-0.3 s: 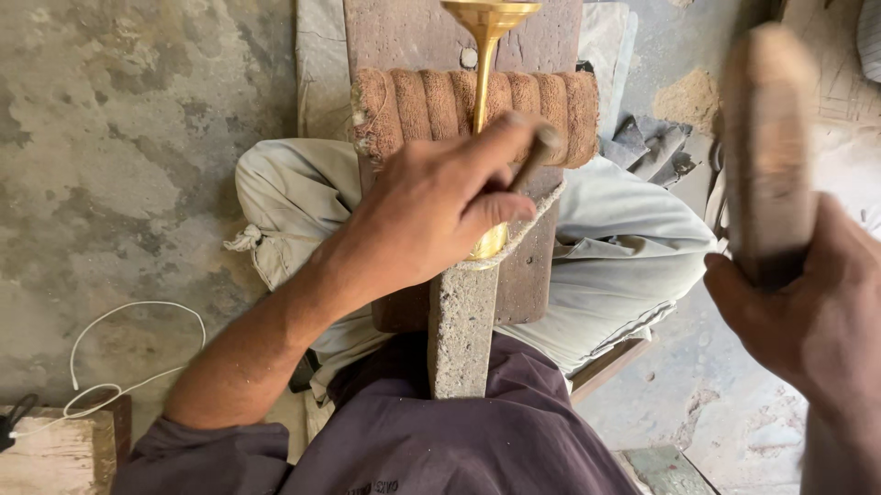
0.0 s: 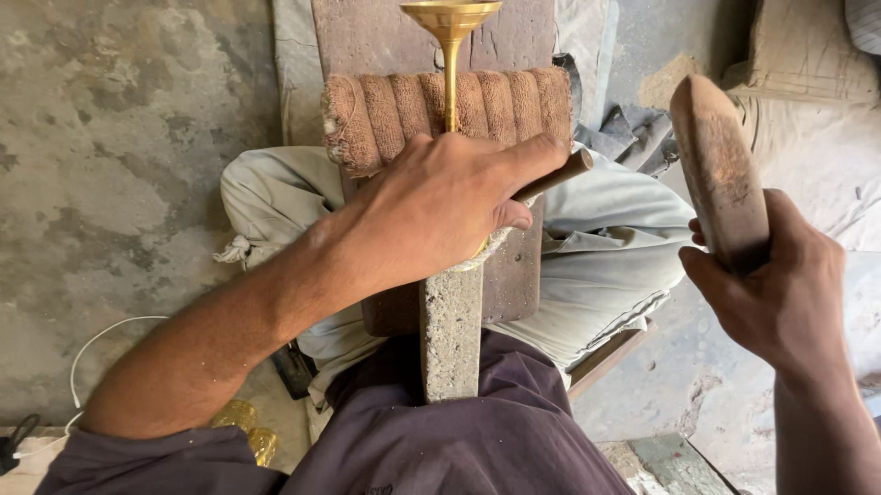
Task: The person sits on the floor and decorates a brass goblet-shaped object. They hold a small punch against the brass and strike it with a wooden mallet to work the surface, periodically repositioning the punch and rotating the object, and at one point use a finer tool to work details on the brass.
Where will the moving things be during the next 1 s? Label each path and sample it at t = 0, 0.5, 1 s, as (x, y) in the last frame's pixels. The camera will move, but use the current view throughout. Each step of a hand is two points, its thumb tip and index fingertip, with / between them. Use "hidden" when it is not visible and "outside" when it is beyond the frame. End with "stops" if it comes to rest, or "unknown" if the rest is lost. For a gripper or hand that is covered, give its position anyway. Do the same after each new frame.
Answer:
wooden mallet: (720, 173) (663, 176) (677, 160)
small dark metal punch: (551, 179) (555, 183) (530, 187)
left hand: (535, 215)/(556, 154) (503, 187)/(554, 161) (514, 226)/(532, 168)
right hand: (687, 250)/(724, 224) (663, 223)/(684, 196) (691, 208)/(716, 172)

